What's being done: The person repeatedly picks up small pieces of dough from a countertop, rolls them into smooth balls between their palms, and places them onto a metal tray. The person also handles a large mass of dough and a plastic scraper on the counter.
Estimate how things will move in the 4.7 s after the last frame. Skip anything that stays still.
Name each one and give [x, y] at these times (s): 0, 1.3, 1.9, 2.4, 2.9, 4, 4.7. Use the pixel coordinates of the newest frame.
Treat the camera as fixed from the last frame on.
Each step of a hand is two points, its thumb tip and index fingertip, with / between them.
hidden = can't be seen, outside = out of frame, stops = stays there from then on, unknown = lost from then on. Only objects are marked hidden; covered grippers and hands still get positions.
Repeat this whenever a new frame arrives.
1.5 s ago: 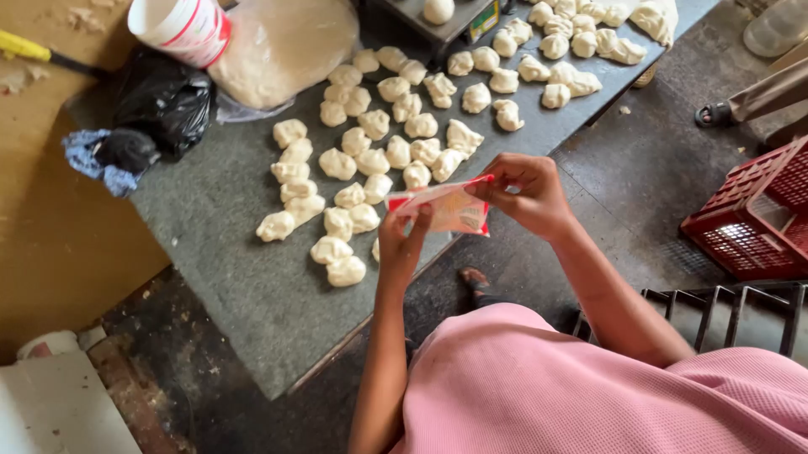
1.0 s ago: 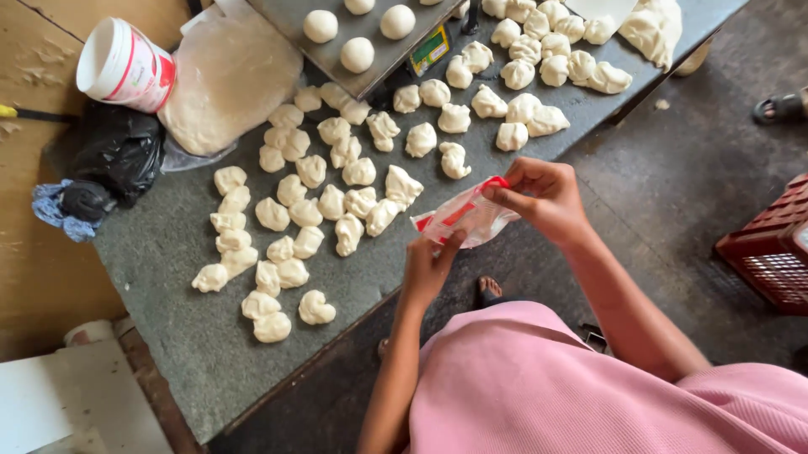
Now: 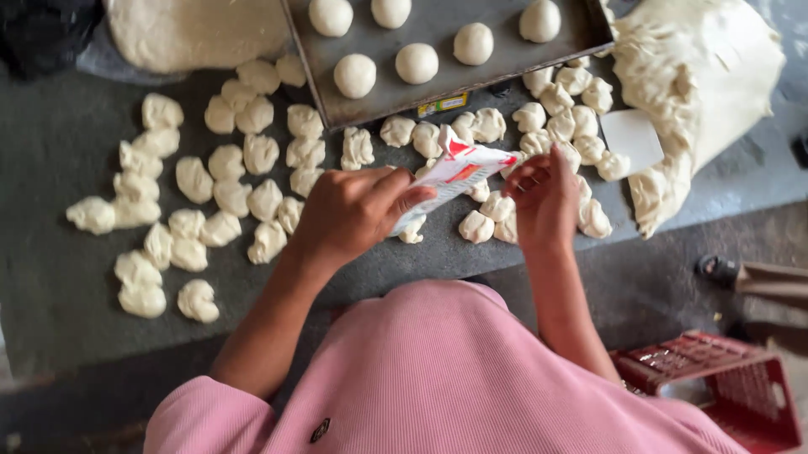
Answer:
red and white plastic oil pouch: [448, 180] [442, 180] [430, 184] [418, 186] [406, 145] outside outside
left hand: [434, 190]/[397, 190] [540, 136]/[514, 132] [526, 147]/[497, 147] [492, 152]/[463, 157] [402, 131]/[371, 151] [257, 145]/[255, 141] [455, 177]/[437, 158]
right hand: [562, 146]/[539, 164] [537, 109]/[503, 99] [519, 109]/[483, 105] [501, 116]/[467, 113] [481, 137]/[453, 129] [511, 103]/[492, 83] unknown

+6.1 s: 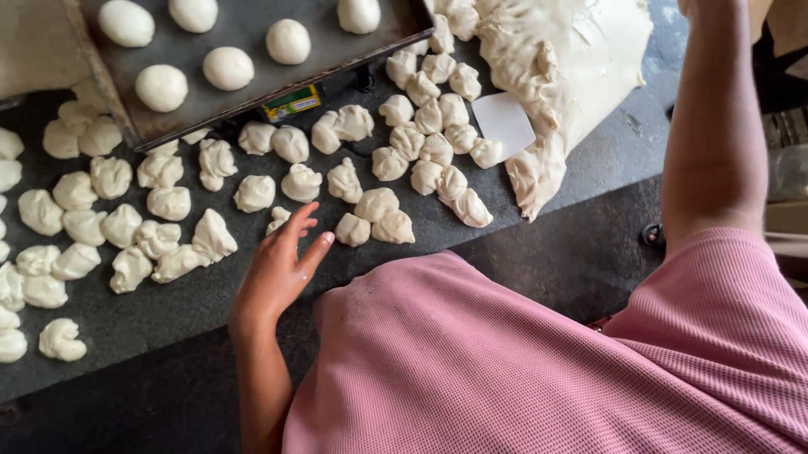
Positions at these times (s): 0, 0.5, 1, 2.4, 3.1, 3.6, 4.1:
left hand: [323, 250]/[307, 217] [298, 269]/[276, 246] [293, 285]/[275, 259] [123, 252]/[180, 167] [115, 282]/[186, 225] [226, 247]/[250, 233] [252, 174]/[270, 168]

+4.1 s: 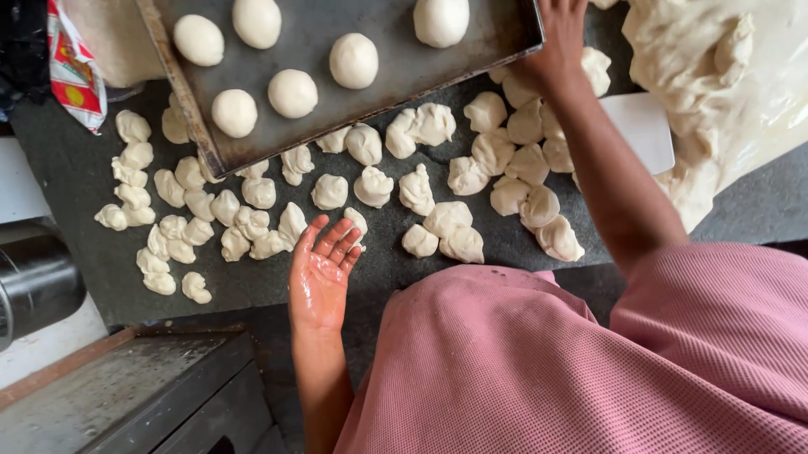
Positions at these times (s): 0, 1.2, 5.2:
left hand: [309, 225]/[329, 212] [281, 257]/[297, 247] [430, 246]/[422, 225]
right hand: [498, 36]/outside [718, 54]/[765, 27] unknown

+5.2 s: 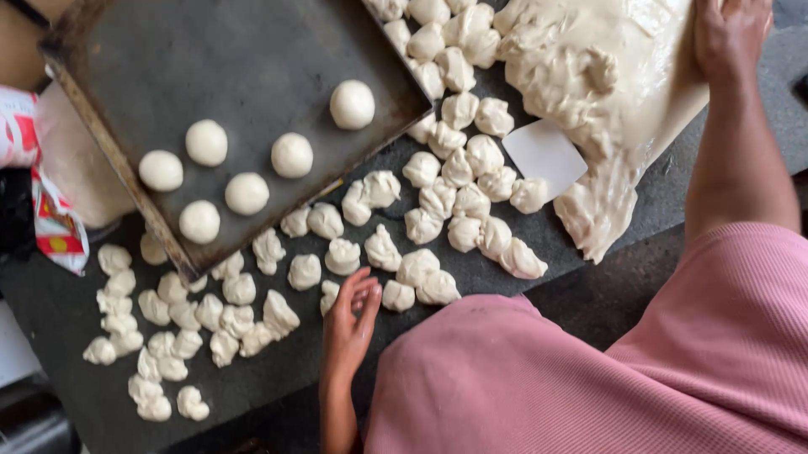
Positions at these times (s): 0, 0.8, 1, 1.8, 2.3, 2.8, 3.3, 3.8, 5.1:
left hand: [382, 294]/[373, 274] [267, 259]/[316, 233] [215, 301]/[246, 265] [137, 330]/[136, 279] [201, 247]/[170, 232] [209, 236]/[165, 221] [208, 290]/[186, 273] [149, 342]/[139, 343] [209, 331]/[183, 326]

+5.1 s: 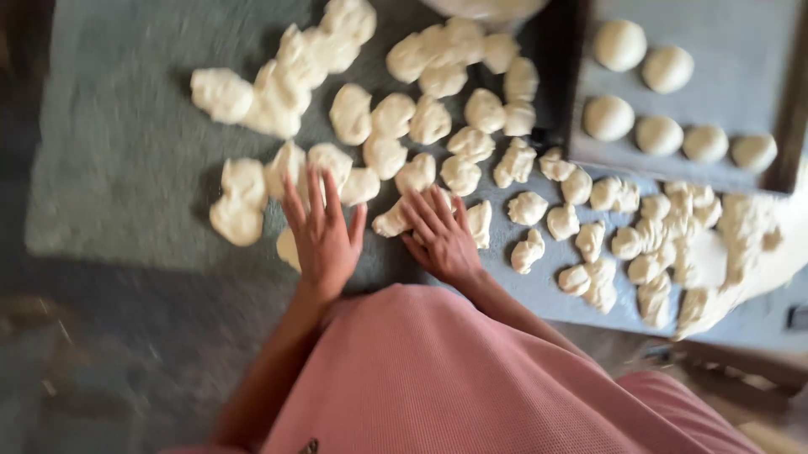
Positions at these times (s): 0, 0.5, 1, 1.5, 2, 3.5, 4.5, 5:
left hand: [365, 192]/[333, 158] [499, 207]/[505, 166] [599, 203]/[607, 162] [617, 210]/[617, 169] [629, 225]/[633, 188] [612, 222]/[617, 191] [604, 221]/[618, 190] [617, 220]/[629, 191]
right hand: [402, 235]/[400, 195] [579, 183]/[612, 167] [607, 190]/[633, 170] [689, 141]/[719, 120] [635, 72]/[653, 50] unknown

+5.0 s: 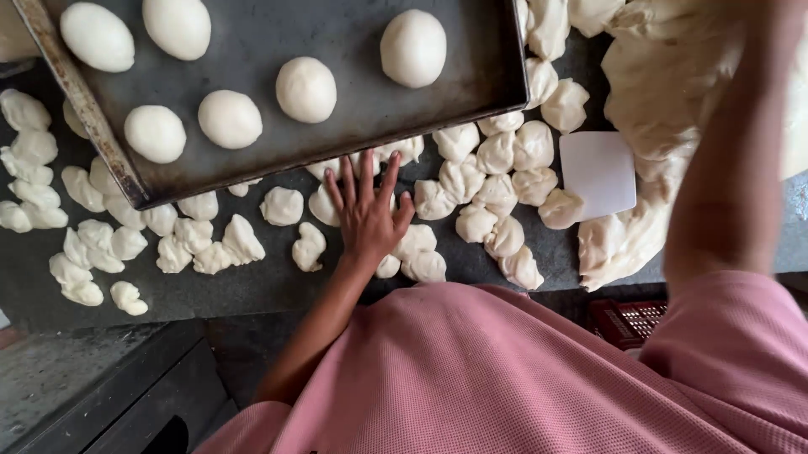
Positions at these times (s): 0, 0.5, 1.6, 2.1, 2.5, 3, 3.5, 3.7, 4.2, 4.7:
left hand: [401, 212]/[391, 174] [413, 210]/[398, 173] [416, 250]/[409, 215] [399, 258]/[383, 228] [371, 271]/[364, 249] [354, 252]/[352, 234] [267, 158]/[230, 139] [275, 163]/[218, 141] [265, 213]/[242, 191] [194, 228]/[180, 214]

